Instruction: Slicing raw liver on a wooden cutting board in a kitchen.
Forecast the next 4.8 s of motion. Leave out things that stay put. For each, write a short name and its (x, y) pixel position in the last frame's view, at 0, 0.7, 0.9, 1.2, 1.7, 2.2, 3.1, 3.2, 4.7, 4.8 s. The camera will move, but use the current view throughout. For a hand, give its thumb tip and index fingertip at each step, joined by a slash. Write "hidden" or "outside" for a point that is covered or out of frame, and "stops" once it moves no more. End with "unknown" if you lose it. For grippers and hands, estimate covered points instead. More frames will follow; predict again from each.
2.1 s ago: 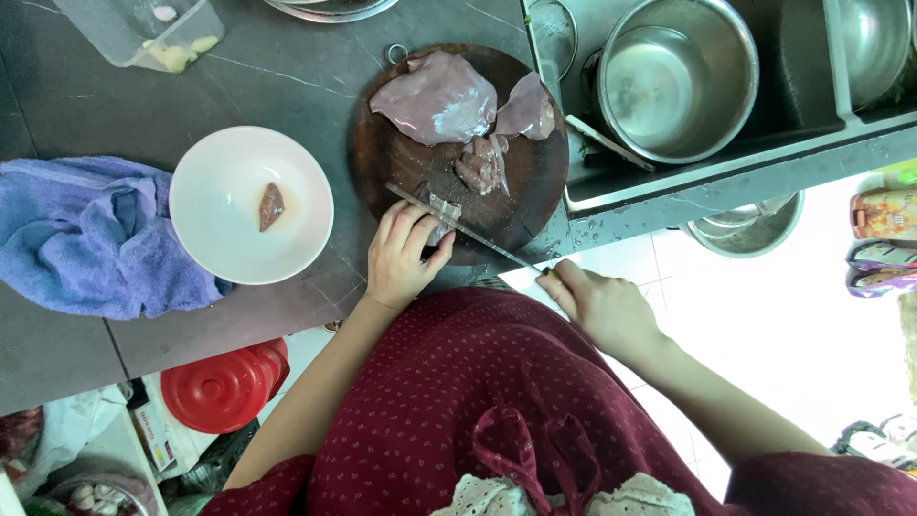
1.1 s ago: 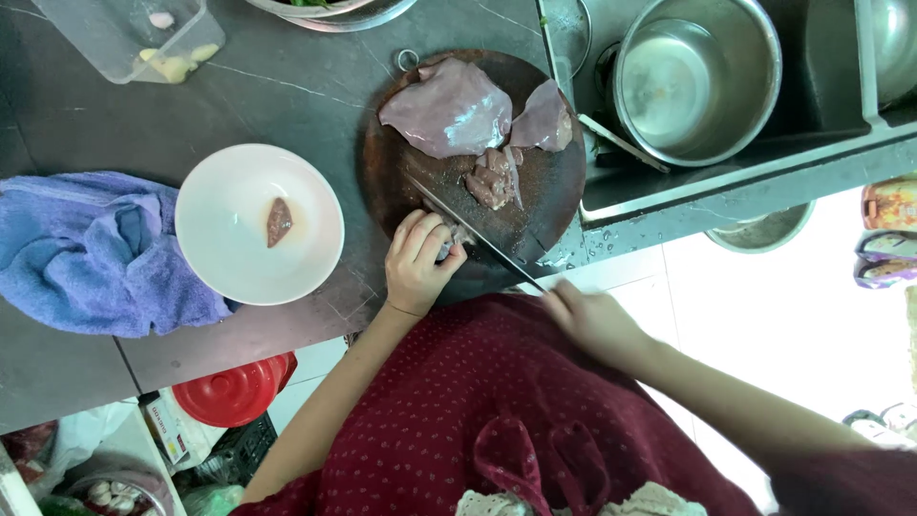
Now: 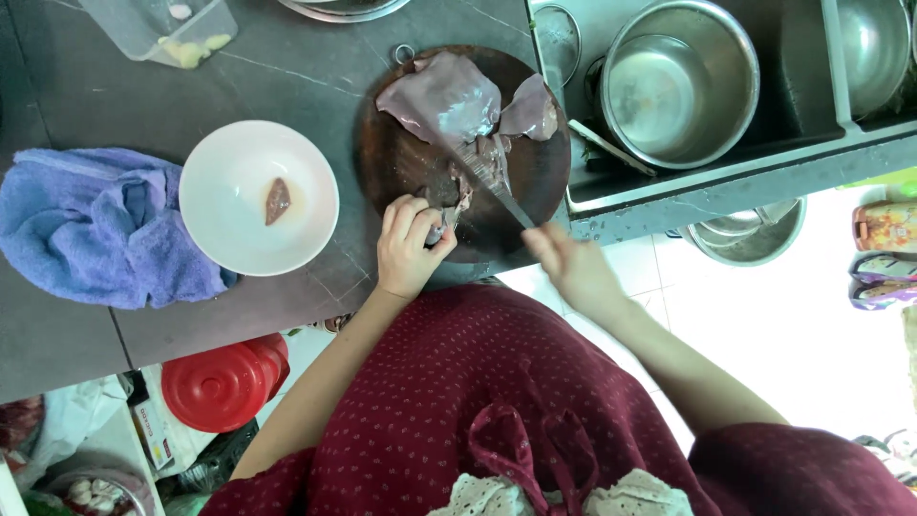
long kitchen knife: (496, 191) (489, 227) (520, 205) (484, 242) (430, 209) (444, 210) (530, 175) (504, 203) (480, 229) (493, 214)
left hand: (445, 227)/(437, 221) (443, 226)/(436, 221) (458, 244)/(437, 220) (451, 235)/(442, 218) (445, 234)/(443, 217) (446, 239)/(442, 222) (450, 243)/(435, 220) (447, 240)/(439, 227) stops
right hand: (531, 239)/(538, 240) (537, 271)/(551, 262) (569, 258)/(576, 282) (543, 296)/(565, 284) (475, 261)/(500, 256) (492, 268)/(507, 259) (573, 235)/(564, 270) (558, 254)/(557, 270) (536, 277)/(549, 269) (544, 265)/(552, 274)

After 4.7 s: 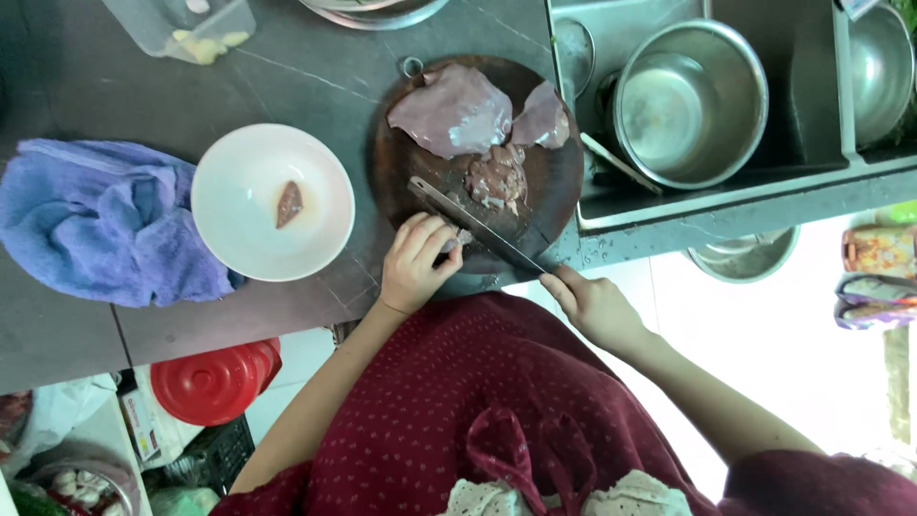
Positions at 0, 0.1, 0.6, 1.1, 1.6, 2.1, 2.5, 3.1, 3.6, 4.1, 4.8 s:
long kitchen knife: (490, 238) (504, 224) (494, 268) (442, 235) (462, 219) (484, 238) (491, 274) (481, 259) (504, 216) (490, 279) (487, 269)
left hand: (454, 245)/(450, 235) (456, 247)/(451, 236) (453, 251)/(450, 239) (449, 252)/(449, 239) (448, 251)/(448, 241) (449, 256)/(447, 248) (447, 256)/(446, 244) (446, 255)/(446, 248) (440, 260)/(430, 245) (440, 258)/(439, 245) (441, 257)/(438, 248)
right hand: (544, 289)/(556, 280) (553, 278)/(559, 286) (552, 317)/(570, 306) (491, 284)/(513, 279) (507, 271)/(522, 271) (541, 291)/(554, 292) (539, 323)/(557, 309) (527, 306)/(545, 292) (547, 269)/(560, 284) (543, 330)/(568, 320) (525, 315)/(545, 303)

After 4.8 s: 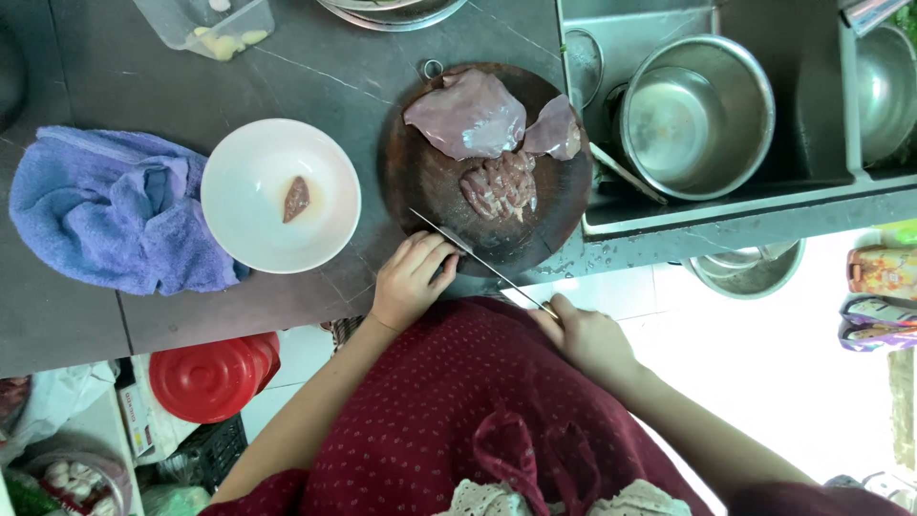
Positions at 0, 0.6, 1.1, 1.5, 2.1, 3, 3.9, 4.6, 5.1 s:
long kitchen knife: (494, 271) (568, 222) (567, 237) (527, 255) (435, 236) (549, 228) (599, 227) (534, 240) (560, 228)
medium triangular liver piece: (553, 130) (553, 130) (553, 130) (553, 130) (553, 130) (553, 130) (494, 179) (498, 195) (502, 204)
larger pile of liver slices: (500, 186) (500, 186) (499, 186) (485, 176) (329, 164) (302, 207) stops
left hand: (450, 256)/(448, 246) (459, 213)/(449, 210) (504, 198)/(478, 159) (513, 180)/(476, 148) (348, 137)/(320, 117) (466, 132)/(461, 117) (491, 179)/(475, 170) (490, 231)/(494, 206) (497, 211)/(490, 171)
right hand: (532, 317)/(551, 307) (598, 276)/(584, 304) (596, 300)/(583, 325) (554, 291)/(546, 322) (472, 279)/(482, 296) (579, 287)/(568, 313) (609, 290)/(584, 307) (569, 309)/(568, 312) (579, 299)/(573, 311)

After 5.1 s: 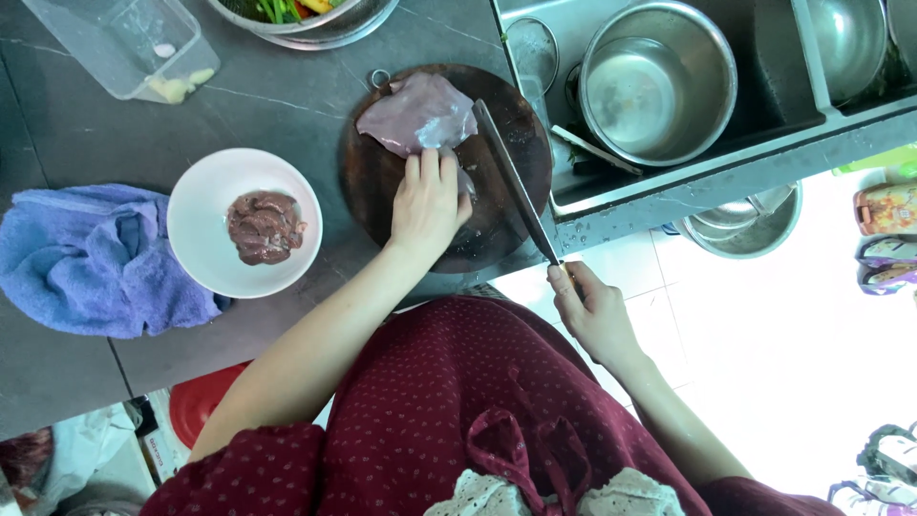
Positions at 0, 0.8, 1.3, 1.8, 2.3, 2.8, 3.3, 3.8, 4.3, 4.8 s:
long kitchen knife: (526, 205) (485, 241) (502, 270) (464, 238) (496, 254) (501, 237) (446, 223) (478, 236) (483, 250) (432, 224)
medium triangular liver piece: (458, 189) (436, 220) (446, 218) (444, 217) (445, 220) (442, 220) (435, 220) (436, 221) (434, 221) (432, 227)
left hand: (461, 197)/(446, 158) (433, 258)/(433, 241) (449, 246)/(448, 227) (449, 239)/(450, 222) (451, 236)/(451, 223) (457, 243)/(452, 226) (451, 243)/(452, 228) (450, 239)/(448, 226) (448, 245)/(448, 232) (446, 248)/(447, 233)
right hand: (553, 273)/(553, 286) (540, 298)/(544, 288) (555, 330)/(565, 321) (514, 291)/(530, 279) (541, 299)/(553, 292) (546, 286)/(554, 276) (498, 279)/(513, 268) (536, 279)/(545, 276) (544, 296)/(555, 287) (491, 274)/(506, 262)

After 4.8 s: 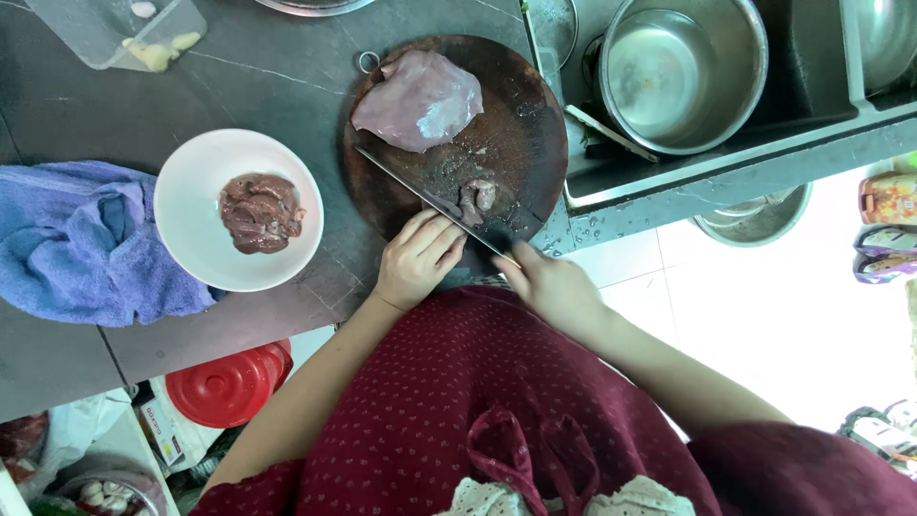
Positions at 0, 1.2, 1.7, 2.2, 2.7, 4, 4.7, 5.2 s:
long kitchen knife: (444, 212) (500, 250) (488, 234) (500, 214) (439, 225) (435, 234) (544, 185) (488, 250)
smaller pile of liver strips: (477, 199) (477, 199) (477, 199) (477, 199) (477, 199) (477, 199) (477, 199) (420, 200)
left hand: (459, 239)/(461, 224) (458, 244)/(460, 232) (456, 239)/(454, 230) (456, 253)/(453, 241) (455, 251)/(453, 241) (450, 256)/(448, 249) (438, 228)/(437, 217) (452, 219)/(419, 168)
right hand: (505, 267)/(520, 254) (560, 299)/(577, 290) (547, 276)/(558, 254) (563, 266)/(568, 259) (497, 274)/(514, 261) (496, 278)/(513, 264) (589, 239)/(573, 266) (527, 276)/(520, 312)

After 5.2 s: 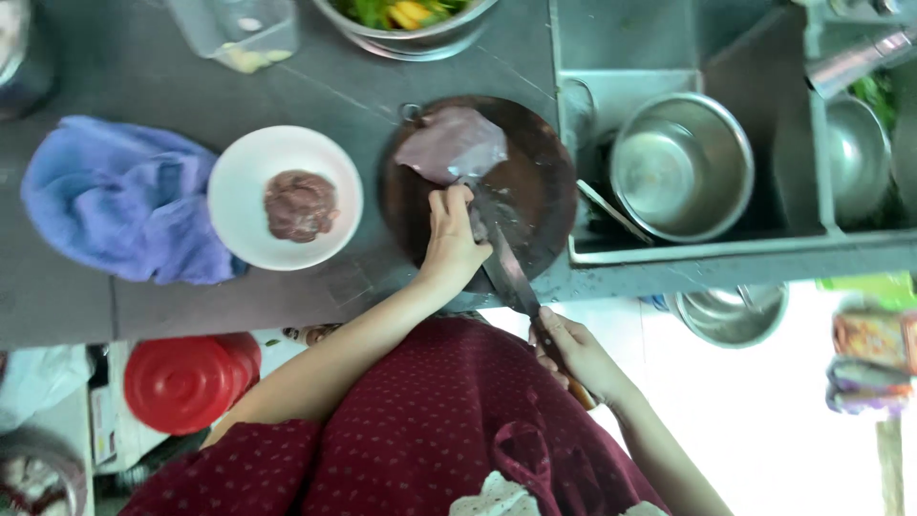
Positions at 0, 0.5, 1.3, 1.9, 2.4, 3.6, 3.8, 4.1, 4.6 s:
long kitchen knife: (516, 280) (377, 196) (581, 228) (588, 220) (568, 219) (542, 224) (529, 235) (524, 230) (536, 226)
large raw liver slab: (453, 145) (453, 145) (482, 136) (485, 181) (484, 200) (483, 210) (475, 206) (476, 211) (475, 215)
smaller pile of liver strips: (480, 215) (289, 191) hidden hidden hidden hidden hidden hidden hidden
left hand: (488, 246)/(470, 194) (298, 204)/(272, 183) (462, 157)/(474, 109) (503, 208)/(492, 164) (502, 204)/(476, 153) (494, 209)/(494, 188) (501, 208)/(507, 185) stops
right hand: (549, 310)/(534, 343) (436, 252)/(445, 263) (598, 291)/(566, 307) (602, 287)/(570, 300) (586, 287)/(561, 302) (564, 297)/(557, 301) (553, 306)/(561, 305) (539, 294)/(551, 293) (562, 288)/(566, 294)

